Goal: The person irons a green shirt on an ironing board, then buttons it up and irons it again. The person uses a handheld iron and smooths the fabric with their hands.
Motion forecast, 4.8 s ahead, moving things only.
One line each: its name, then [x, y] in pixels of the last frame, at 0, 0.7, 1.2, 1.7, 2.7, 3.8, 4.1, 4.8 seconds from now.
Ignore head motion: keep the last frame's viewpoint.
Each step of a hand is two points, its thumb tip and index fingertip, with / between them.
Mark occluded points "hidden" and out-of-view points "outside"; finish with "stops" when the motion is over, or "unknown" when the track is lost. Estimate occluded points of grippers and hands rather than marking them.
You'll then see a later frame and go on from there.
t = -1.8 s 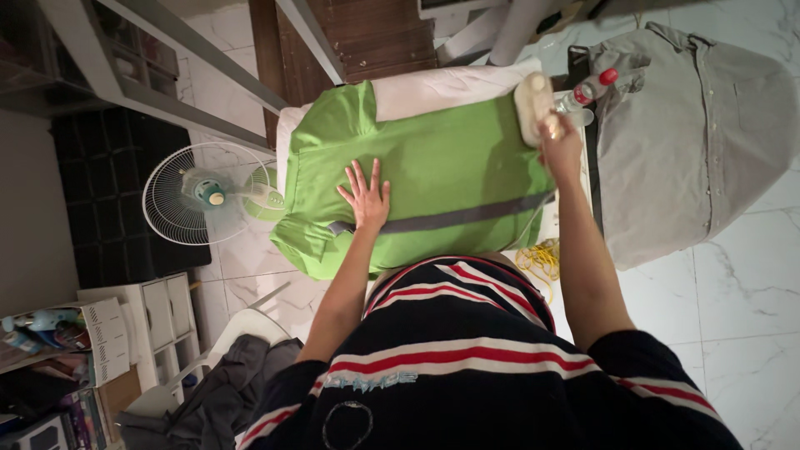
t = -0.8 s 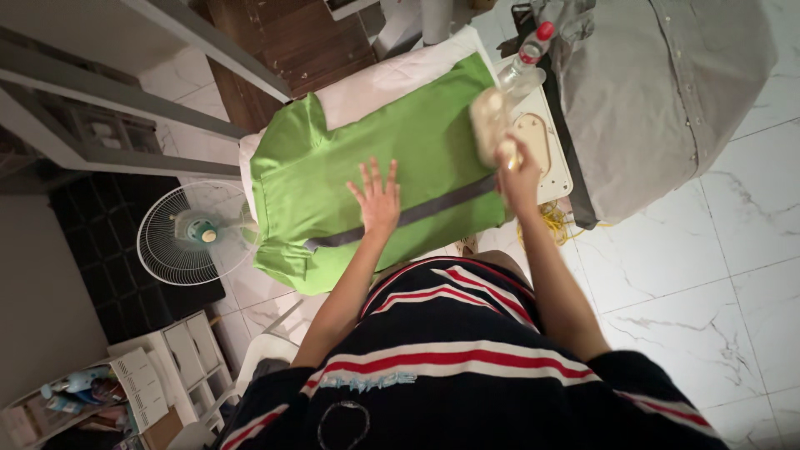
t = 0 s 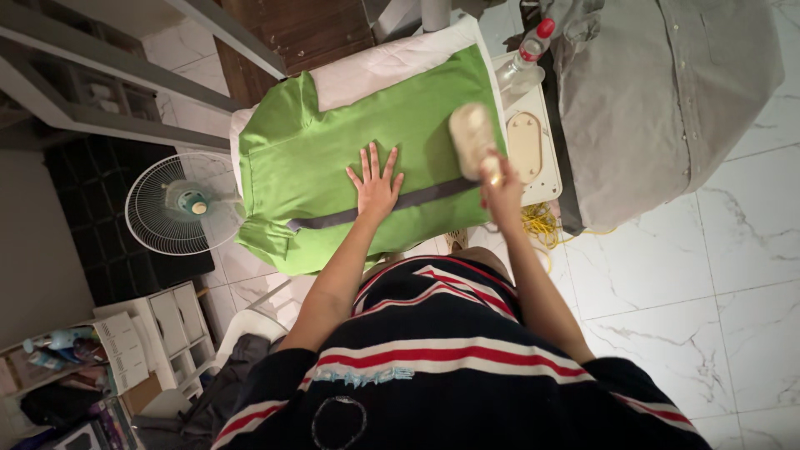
cream handheld iron: [476, 145] [466, 136] [491, 125] [383, 175] [426, 137] [338, 186] [384, 151] [361, 137]
green shirt with gray stripe: [372, 165] [372, 165] [372, 165] [372, 165] [373, 145] [369, 175] [369, 176] [360, 171]
left hand: [401, 175]/[394, 149] [379, 170]/[362, 146] [372, 173]/[346, 161] [332, 187]/[313, 169] [287, 97]/[281, 87] [307, 190]/[285, 179] [301, 187]/[287, 173] [343, 204]/[329, 185]
right hand: [480, 170]/[487, 153] [475, 158]/[479, 141] [492, 145]/[500, 128] [393, 196]/[398, 174] [427, 159]/[440, 142] [352, 205]/[354, 186] [393, 170]/[399, 154] [375, 156]/[379, 137]

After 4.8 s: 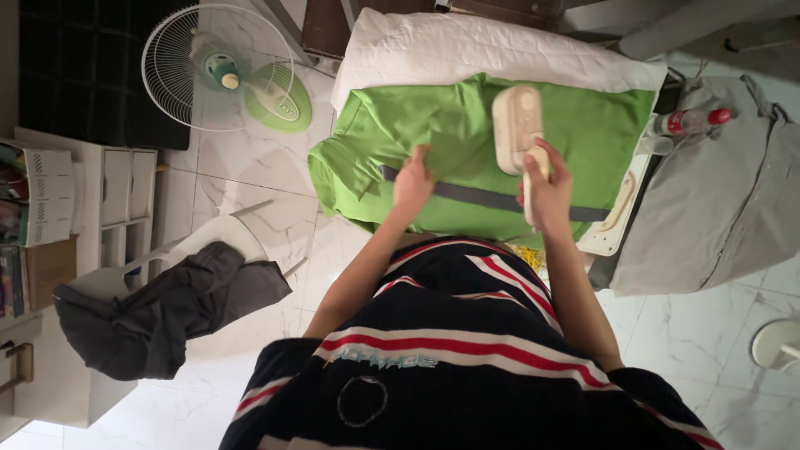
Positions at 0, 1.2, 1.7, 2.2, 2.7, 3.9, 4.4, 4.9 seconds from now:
cream handheld iron: [520, 131] [401, 126] [434, 126] [468, 131] [477, 124] [404, 118] [417, 152] [420, 159]
green shirt with gray stripe: [478, 156] [490, 155] [482, 159] [487, 160] [491, 155] [494, 155] [493, 161] [490, 155]
left hand: [427, 173]/[424, 148] [366, 88]/[365, 94] [389, 103]/[376, 85] [413, 129]/[398, 98] [417, 136]/[405, 106] [358, 85]/[355, 91] stops
right hand: [526, 158]/[534, 140] [411, 156]/[413, 136] [436, 154]/[444, 135] [465, 154]/[476, 139] [474, 145]/[486, 131] [422, 137]/[416, 122] [439, 162]/[431, 149] [440, 176]/[431, 162]

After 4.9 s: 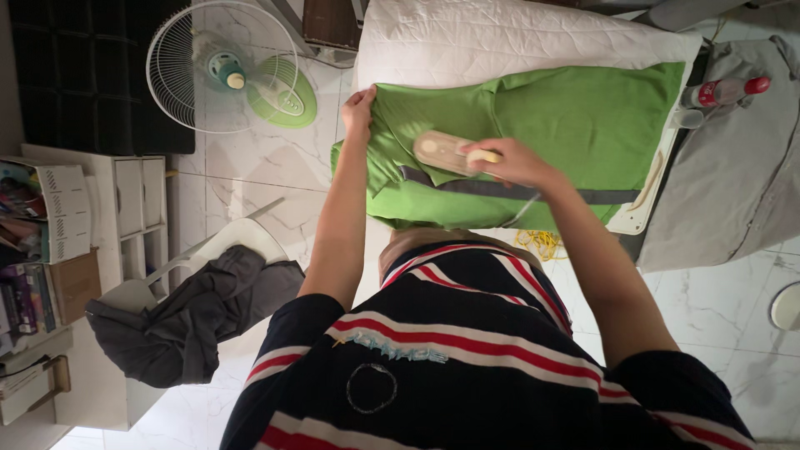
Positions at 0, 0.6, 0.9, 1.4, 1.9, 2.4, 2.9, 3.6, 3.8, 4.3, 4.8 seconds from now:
cream handheld iron: [451, 153] [475, 128] [519, 124] [462, 152] [458, 157] [456, 132] [554, 123] [556, 121] [558, 120] [549, 116] [547, 91]
green shirt with gray stripe: [518, 144] [514, 139] [518, 143] [514, 146] [511, 147] [502, 145] [506, 139] [511, 130] [513, 126] [505, 132] [498, 135]
left hand: [374, 86]/[374, 93] [422, 121]/[402, 93] [415, 123]/[398, 94] [381, 109]/[371, 115] [373, 101]/[369, 105] [396, 122]/[380, 122] [401, 121]/[395, 122] [408, 30]/[397, 9] [427, 30]/outside [376, 79]/[363, 74] [366, 83]/[361, 86]
right hand: [473, 168]/[462, 155] [481, 153]/[486, 135] [516, 149]/[525, 132] [476, 177]/[477, 157] [469, 179]/[469, 160] [463, 157]/[468, 138] [550, 143]/[559, 131] [553, 143]/[562, 131] [555, 141]/[565, 128] [543, 139]/[553, 123] [549, 103]/[556, 94]

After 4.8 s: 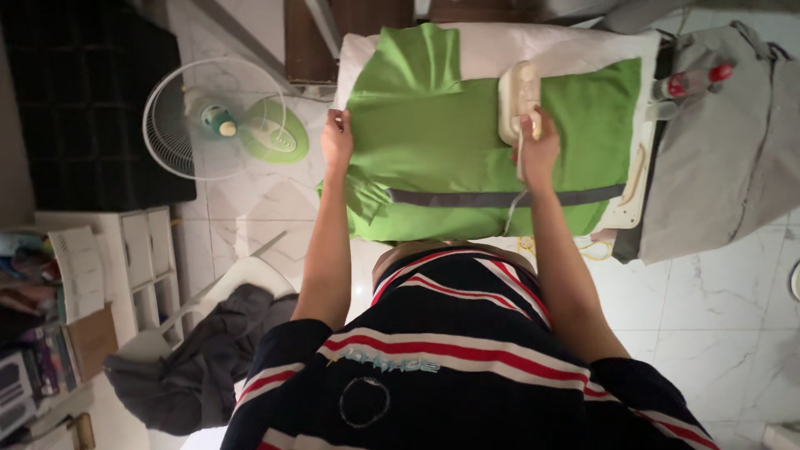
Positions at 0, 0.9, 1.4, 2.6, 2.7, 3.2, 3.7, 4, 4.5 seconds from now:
cream handheld iron: [521, 105] [440, 145] [605, 122] [616, 97] [622, 91] [631, 129] [603, 106] [626, 77] [611, 144]
left hand: [344, 112]/[340, 115] [386, 132]/[375, 104] [385, 133]/[374, 105] [490, 155]/[494, 129] [491, 152]/[495, 126] [508, 160]/[495, 119] [510, 160]/[496, 120] [511, 158]/[498, 117] [481, 151]/[463, 118]
right hand: [523, 117]/[531, 106] [445, 170]/[457, 150] [599, 131]/[617, 121] [617, 120]/[627, 103] [621, 111]/[629, 96] [632, 155]/[639, 138] [610, 130]/[619, 108] [632, 97]/[642, 80] [623, 174]/[629, 151]

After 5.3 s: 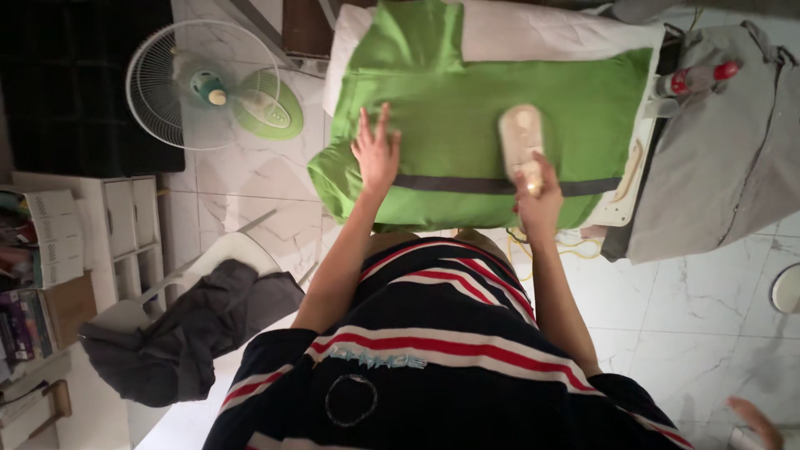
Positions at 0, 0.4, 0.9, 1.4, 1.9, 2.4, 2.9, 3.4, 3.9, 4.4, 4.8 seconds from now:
cream handheld iron: [524, 148] [461, 143] [548, 136] [582, 150] [617, 159] [616, 182] [616, 191] [624, 172] stops
green shirt with gray stripe: [478, 135] [478, 135] [478, 135] [478, 135] [478, 135] [478, 135] [478, 135] [478, 135] [442, 120] [453, 113] [455, 123]
left hand: [398, 132]/[384, 104] [370, 129]/[349, 107] [382, 132]/[375, 103] [468, 171]/[475, 147] [446, 166]/[449, 138] [451, 149]/[443, 125] [462, 152]/[451, 127] [411, 177]/[416, 174] [336, 221]/[339, 218] [344, 172]/[328, 161] [342, 194]/[339, 189]
right hand: [518, 173]/[531, 153] [466, 170]/[480, 149] [544, 158]/[566, 139] [583, 177]/[598, 162] [649, 181]/[638, 169] [638, 198]/[631, 189] [631, 207]/[641, 200] [567, 156]/[576, 140] [380, 106]/[367, 85] [372, 98]/[360, 82] [395, 119]/[385, 120]

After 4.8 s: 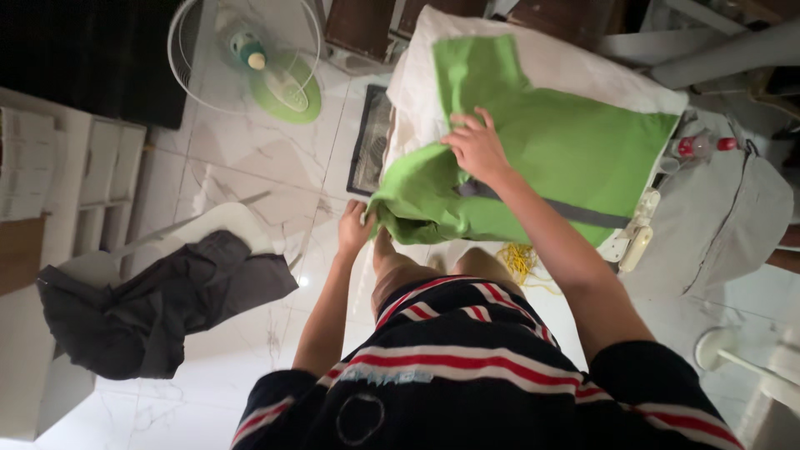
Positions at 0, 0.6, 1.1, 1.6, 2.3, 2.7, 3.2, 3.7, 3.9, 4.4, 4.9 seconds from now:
green shirt with gray stripe: [525, 160] [537, 212] [562, 334] [567, 234] [538, 152] [523, 162] [517, 168] [515, 187] [508, 186] [515, 187] [513, 192]
left hand: [373, 211]/[369, 205] [414, 282]/[394, 251] [459, 367]/[459, 303] [486, 209]/[471, 176] [533, 54]/[534, 1] [488, 218]/[480, 207] [522, 210]/[501, 219] [510, 259]/[502, 261] [474, 288]/[466, 285] [469, 185]/[453, 175] [503, 184]/[504, 182]
right hand: [455, 144]/[445, 144] [570, 204]/[554, 197] [700, 277]/[699, 283] [732, 196]/[741, 179] [691, 124]/[722, 108] [563, 212]/[598, 198] [570, 232]/[584, 214] [563, 228]/[575, 209] [575, 212]/[576, 209] [582, 209]/[584, 202] [580, 208]/[570, 207]

